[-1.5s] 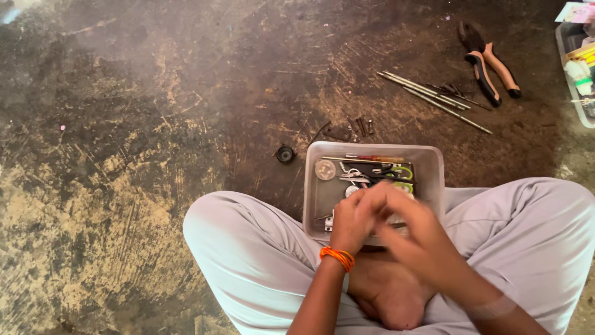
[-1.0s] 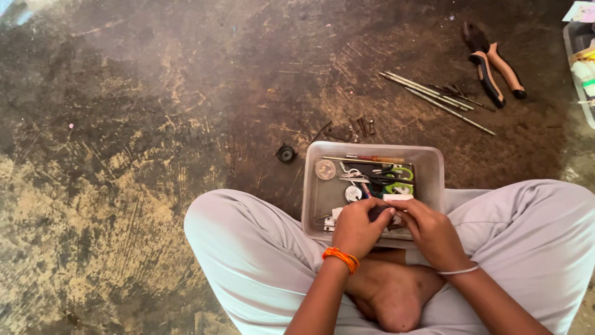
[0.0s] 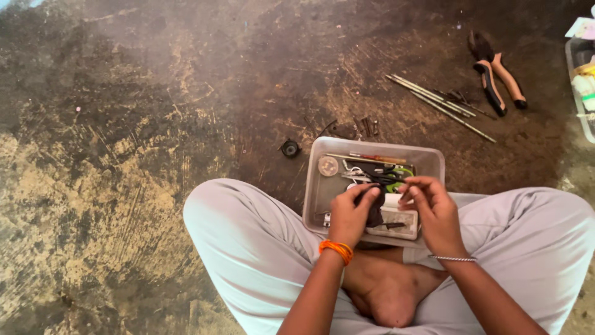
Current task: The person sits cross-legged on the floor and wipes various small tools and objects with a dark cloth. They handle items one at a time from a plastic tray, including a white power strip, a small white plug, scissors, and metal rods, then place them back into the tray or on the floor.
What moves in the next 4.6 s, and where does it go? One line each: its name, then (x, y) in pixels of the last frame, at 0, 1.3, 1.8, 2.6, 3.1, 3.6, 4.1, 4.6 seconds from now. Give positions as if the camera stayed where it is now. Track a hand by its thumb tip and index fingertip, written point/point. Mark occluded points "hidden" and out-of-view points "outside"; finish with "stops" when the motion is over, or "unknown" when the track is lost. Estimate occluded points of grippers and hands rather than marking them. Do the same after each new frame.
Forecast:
dark cloth: (372, 205) (380, 215) (372, 200) (375, 196) (376, 197) (365, 195) (371, 199) (387, 215)
small dark screw: (394, 181) (393, 205) (383, 175) hidden hidden hidden hidden hidden
small dark screw: (395, 225) (395, 225) (395, 225) (395, 225) (395, 225) (397, 225) (394, 217) (403, 205)
left hand: (377, 191)/(374, 188) (391, 210)/(387, 199) (384, 190)/(372, 185) (390, 191)/(379, 187) (382, 185)/(374, 185) (351, 180)/(345, 178) (359, 185)/(358, 183) (394, 209)/(394, 199)
right hand: (414, 191)/(408, 184) (394, 210)/(407, 185) (385, 176)/(387, 151) (395, 109)/(379, 102) (440, 176)/(428, 166) (399, 232)/(394, 214) (400, 222)/(399, 216) (406, 208)/(406, 201)

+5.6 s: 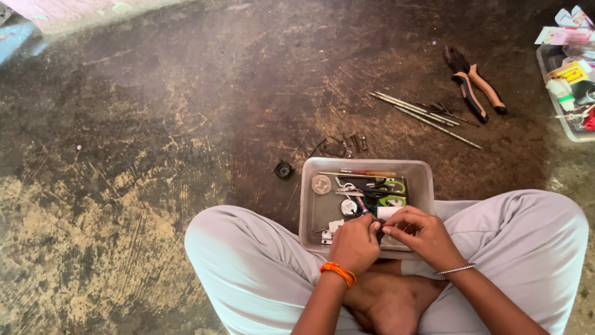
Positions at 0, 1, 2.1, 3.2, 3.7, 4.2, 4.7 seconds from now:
dark cloth: (377, 228) (373, 220) (370, 220) (370, 223) (369, 222) (362, 220) (367, 209)
left hand: (376, 222)/(372, 229) (371, 213)/(370, 217) (377, 217)/(371, 213) (373, 218)/(368, 212) (373, 220)/(367, 215) (365, 213)/(361, 209) (370, 211)/(364, 208)
right hand: (388, 231)/(389, 227) (395, 226)/(397, 219) (401, 223)/(396, 220) (388, 226)/(388, 220) (386, 232)/(384, 222) (397, 197)/(396, 182) (365, 141)/(368, 118)

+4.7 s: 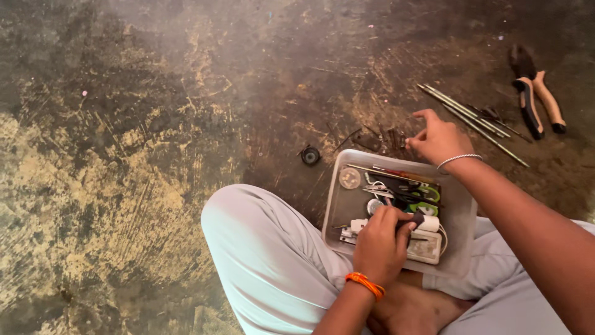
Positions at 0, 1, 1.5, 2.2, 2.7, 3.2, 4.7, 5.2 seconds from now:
dark cloth: (409, 221) (389, 223) (390, 220) (405, 242) (413, 250) (408, 234) (403, 233) (402, 239)
thin dark nail: hidden (410, 243) (408, 234) (416, 223) (418, 231) (456, 201) (418, 220) (415, 229)
left hand: (412, 223)/(405, 218) (382, 208)/(377, 204) (383, 208)/(382, 198) (406, 224)/(407, 227) (415, 232)/(415, 234) (404, 221)/(403, 221) (408, 223)/(401, 211) (412, 232)/(406, 223)
right hand: (409, 141)/(416, 116) (419, 249)/(422, 240) (413, 241)/(418, 234) (421, 231)/(419, 224) (423, 235)/(425, 229) (473, 200)/(467, 202) (426, 229)/(427, 225) (421, 238)/(417, 223)

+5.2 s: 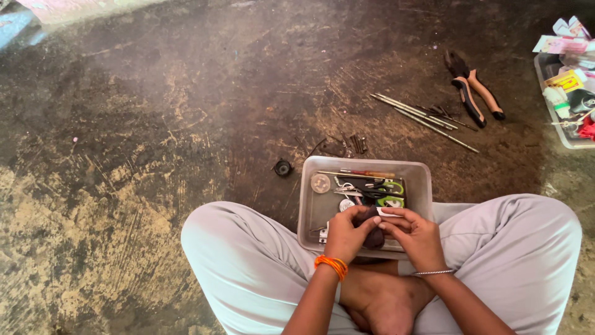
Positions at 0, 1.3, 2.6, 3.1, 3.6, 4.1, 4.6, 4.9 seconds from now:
dark cloth: (370, 228) (371, 226) (372, 221) (370, 219) (367, 215) (367, 214) (361, 214) (336, 211)
thin dark nail: (381, 218) (379, 215) (376, 208) (395, 151) (380, 139) hidden hidden hidden
left hand: (377, 220)/(373, 214) (373, 211)/(379, 211) (378, 218)/(375, 218) (377, 218)/(373, 217) (372, 211)/(368, 211) (372, 207)/(368, 209) (353, 198)/(354, 196) (339, 202)/(314, 187)
right hand: (388, 226)/(384, 212) (383, 225)/(382, 217) (382, 210)/(381, 207) (401, 143)/(398, 140) (387, 148)/(382, 135) (382, 146)/(370, 128) (393, 151)/(386, 140) (406, 209)/(396, 199)

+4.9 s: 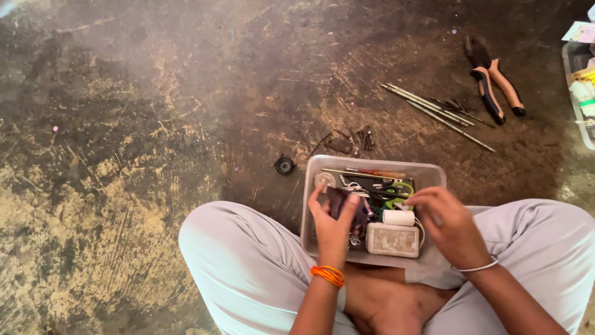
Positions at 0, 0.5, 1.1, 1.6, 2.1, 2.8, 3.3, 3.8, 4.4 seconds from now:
dark cloth: (346, 208) (346, 207) (393, 213) (393, 219) (413, 237) (383, 249) (377, 244) (393, 247) (368, 196)
white cylindrical capacitor with wires: (398, 217) (397, 218) (405, 217) (403, 214) (411, 209) (392, 227) (375, 223) (407, 219) (396, 223)
left hand: (350, 200)/(323, 182) (346, 213)/(343, 198) (390, 223)/(392, 202) (389, 237)/(388, 199) (408, 218)/(400, 194) (375, 198)/(387, 217) (359, 191)/(376, 205) (382, 199)/(398, 218) (369, 202)/(360, 186)
right hand: (422, 210)/(412, 200) (406, 231)/(399, 209) (409, 227)/(416, 203) (405, 224)/(402, 205) (413, 221)/(409, 201) (395, 244)/(402, 219) (420, 250)/(448, 195) (399, 228)/(397, 211) (393, 232)/(399, 213)

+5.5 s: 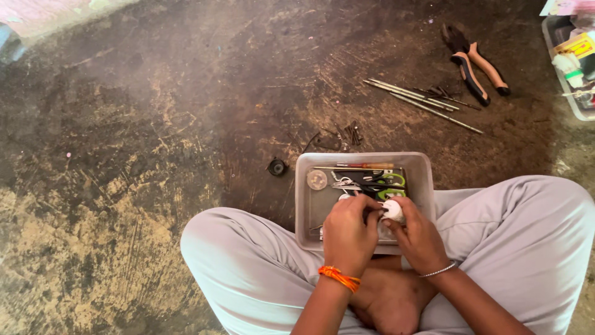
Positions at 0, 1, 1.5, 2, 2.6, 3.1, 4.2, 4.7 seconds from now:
dark cloth: (370, 212) (368, 211) (373, 220) (353, 213) (383, 204) (376, 223) (339, 212) hidden
white cylindrical capacitor with wires: (392, 210) (388, 213) (389, 216) (397, 210) (401, 209) (400, 197) (382, 150) (382, 128)
left hand: (376, 209)/(375, 208) (365, 209)/(372, 203) (371, 223)/(371, 219) (342, 220)/(350, 214) (388, 205)/(387, 194) (382, 221)/(381, 216) (346, 206)/(343, 201) (361, 214)/(359, 211)
right hand: (385, 220)/(393, 199) (389, 223)/(388, 202) (388, 223)/(387, 206) (393, 215)/(394, 203) (418, 201)/(392, 199) (415, 192)/(388, 200) (382, 159)/(389, 143) (381, 135)/(386, 119)

